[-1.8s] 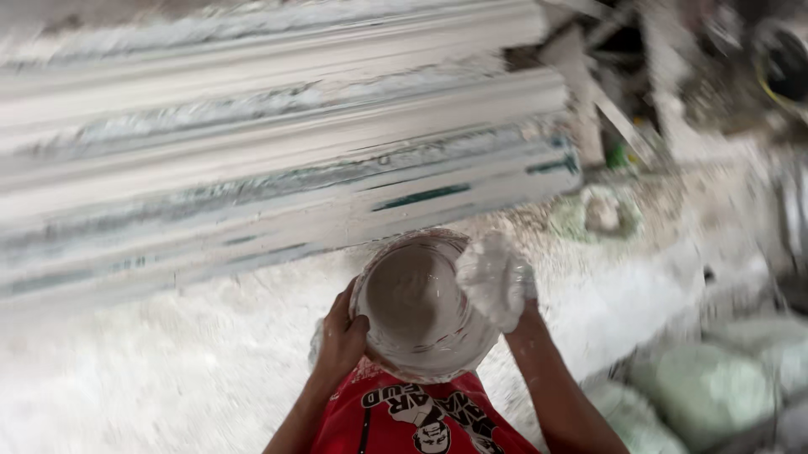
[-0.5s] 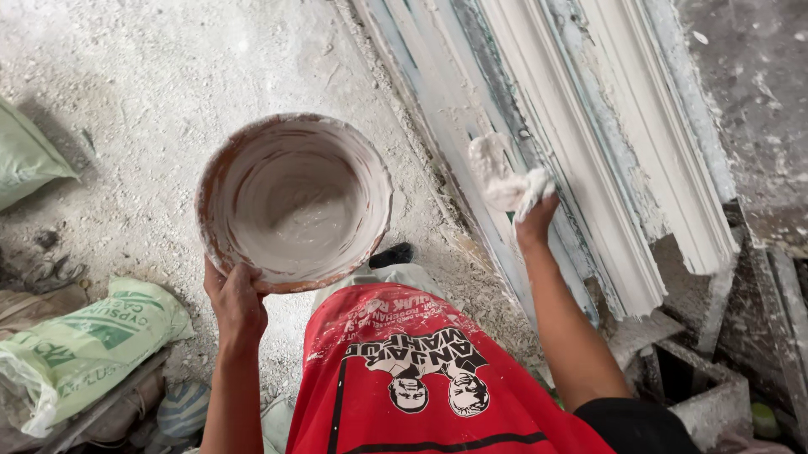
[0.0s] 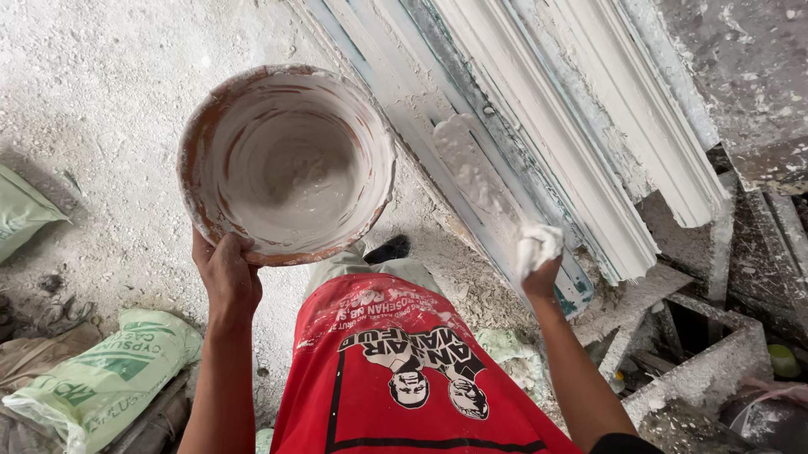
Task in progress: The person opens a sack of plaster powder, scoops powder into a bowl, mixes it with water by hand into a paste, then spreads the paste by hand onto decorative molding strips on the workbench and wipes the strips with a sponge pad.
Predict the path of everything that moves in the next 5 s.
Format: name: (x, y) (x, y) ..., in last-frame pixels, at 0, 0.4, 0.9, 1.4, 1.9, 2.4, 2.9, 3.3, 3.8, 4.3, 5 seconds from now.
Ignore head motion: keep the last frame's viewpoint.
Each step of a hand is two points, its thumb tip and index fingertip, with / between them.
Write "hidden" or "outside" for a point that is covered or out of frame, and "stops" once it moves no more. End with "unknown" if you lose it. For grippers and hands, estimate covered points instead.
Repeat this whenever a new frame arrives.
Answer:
orange plaster-coated bucket: (287, 165) (272, 156) (175, 78) outside outside outside outside outside outside outside outside
left hand: (242, 242)/(228, 205) (232, 233)/(215, 198) (136, 155)/(111, 119) outside outside outside outside outside outside outside outside
right hand: (522, 232)/(532, 222) (444, 177)/(468, 139) (347, 39)/(350, 8) outside outside outside outside outside outside outside outside

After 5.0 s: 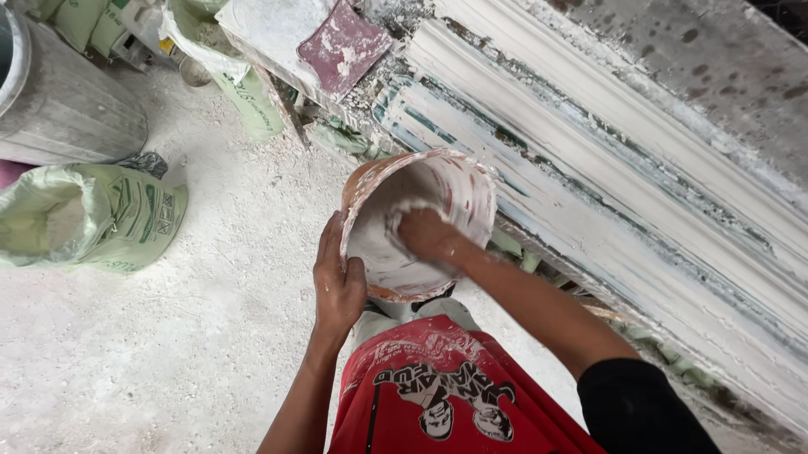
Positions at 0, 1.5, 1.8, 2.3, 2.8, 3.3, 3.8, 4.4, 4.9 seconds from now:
orange plaster-coated bucket: (417, 226) (458, 245) (467, 260) (466, 295) (444, 323) (452, 284) (414, 287) (332, 246) (308, 240)
left hand: (352, 262)/(346, 210) (428, 306)/(394, 276) (464, 323)/(426, 297) (478, 362)/(441, 343) (471, 391)/(431, 378) (465, 359)/(429, 343) (432, 356)/(398, 341) (347, 311)/(324, 299) (324, 304)/(301, 293)
right hand: (399, 236)/(401, 224) (509, 233)/(491, 230) (646, 260)/(621, 256) (617, 228)/(601, 225) (575, 199)/(567, 193) (613, 287)/(608, 273) (517, 224)/(512, 212) (454, 163)/(448, 142) (418, 86)/(420, 75)

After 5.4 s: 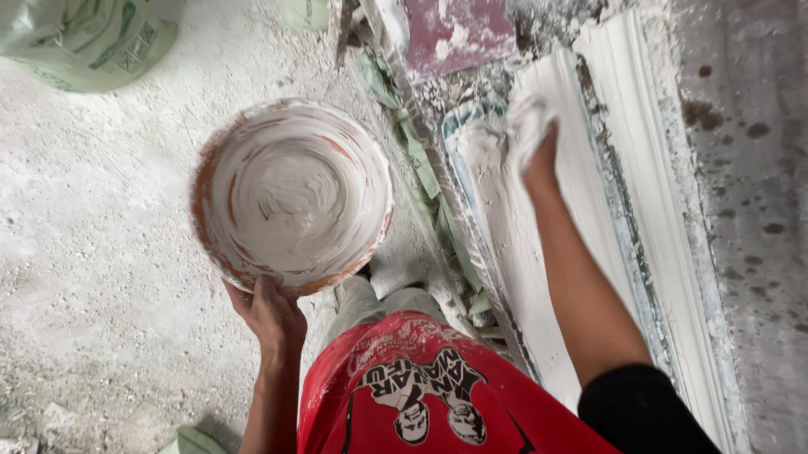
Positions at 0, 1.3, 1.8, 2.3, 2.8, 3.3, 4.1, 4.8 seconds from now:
orange plaster-coated bucket: (292, 198) (324, 182) (360, 191) (387, 218) (375, 204) (383, 197) (413, 173) (438, 183)
left hand: (271, 280)/(255, 256) (289, 258)/(270, 228) (305, 254)/(281, 210) (305, 268)/(297, 212) (292, 267)/(277, 211) (310, 263)/(298, 204) (370, 255)/(384, 220) (356, 249)/(347, 200)
right hand: (517, 116)/(517, 109) (473, 206)/(479, 205) (428, 194)/(427, 175) (345, 222)/(344, 209) (346, 204)/(350, 182) (359, 134)/(352, 136) (387, 152)/(358, 147) (419, 159)/(394, 151)

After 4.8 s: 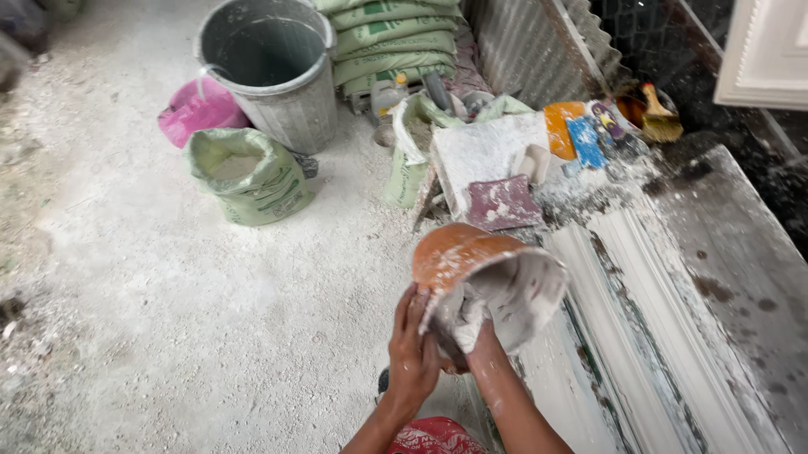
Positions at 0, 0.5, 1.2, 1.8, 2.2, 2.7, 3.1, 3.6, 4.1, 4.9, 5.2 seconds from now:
orange plaster-coated bucket: (486, 290) (436, 275) (424, 287) (442, 287) (495, 345) (528, 388) (556, 393) (566, 383) (561, 376) (542, 370) (452, 335)
left hand: (422, 332)/(425, 289) (386, 314)/(370, 279) (371, 329)/(360, 289) (384, 324)/(376, 280) (428, 357)/(436, 313) (461, 404)/(479, 359) (482, 404)/(497, 361) (501, 399)/(525, 363) (501, 400)/(529, 367) (472, 396)/(477, 357) (400, 378)/(382, 340)
right hand: (473, 294)/(454, 286) (608, 403)/(595, 394) (562, 332)/(558, 330) (574, 386)/(571, 381) (518, 335)/(508, 317) (475, 376)/(464, 350) (484, 365)/(481, 353) (523, 313)/(520, 298) (504, 341)/(501, 317) (518, 349)/(508, 344) (582, 351)/(575, 351)

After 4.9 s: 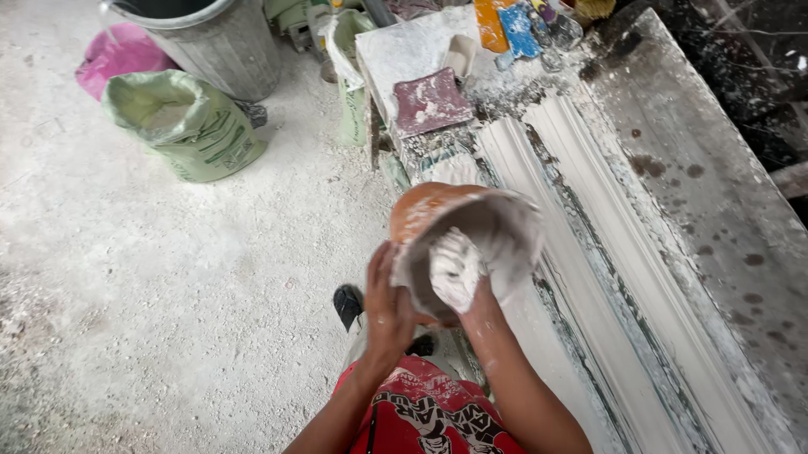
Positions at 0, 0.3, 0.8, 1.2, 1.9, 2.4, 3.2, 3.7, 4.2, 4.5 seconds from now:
orange plaster-coated bucket: (465, 252) (379, 234) (335, 156) outside outside stops
purple profile scraper: (431, 102) (431, 102) (431, 102) (431, 102) (431, 102) (426, 116) (344, 134) (382, 132) (391, 142) (329, 147)
left hand: (399, 288)/(396, 246) (330, 282)/(309, 249) (294, 220)/(268, 194) (326, 72)/(298, 57) (354, 89)/(363, 97) (412, 134)/(413, 121) (352, 164)/(350, 161) (388, 164)/(398, 157) (402, 167)/(407, 166) (338, 162)/(332, 152)
right hand: (458, 249)/(449, 247) (523, 245)/(518, 247) (489, 221)/(493, 225) (471, 208)/(473, 207) (479, 223)/(476, 222) (484, 222)/(484, 218) (494, 230)/(493, 233) (489, 228)/(488, 230) (487, 225)/(487, 226) (493, 227)/(492, 224)

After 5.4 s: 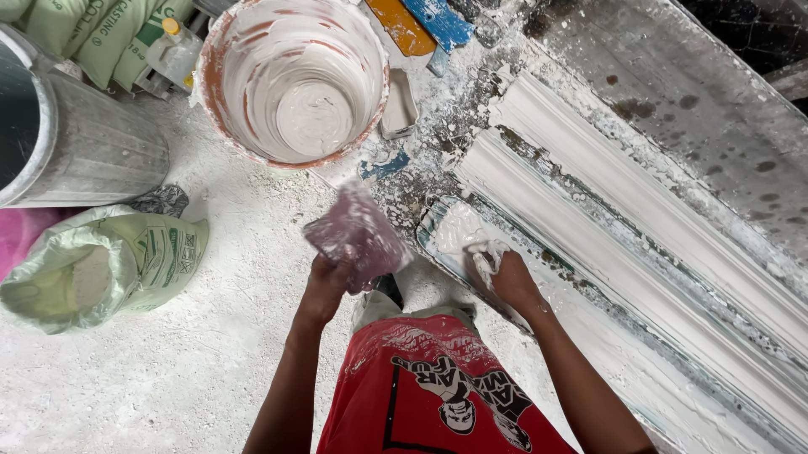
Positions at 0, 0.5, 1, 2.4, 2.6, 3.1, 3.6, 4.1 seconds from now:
purple profile scraper: (357, 236) (461, 237) (475, 242) (522, 284) (535, 290) (601, 335) (656, 370) (747, 443)
left hand: (356, 254)/(365, 248) (475, 263)/(456, 229) (498, 260)/(472, 230) (547, 304)/(520, 276) (560, 315)/(534, 283) (626, 360)/(613, 353) (688, 399)/(665, 383) outside
right hand: (477, 259)/(475, 255) (456, 275)/(463, 252) (454, 266)/(457, 238) (500, 307)/(507, 284) (511, 314)/(515, 288) (566, 355)/(573, 327) (621, 386)/(624, 360) (702, 443)/(716, 417)

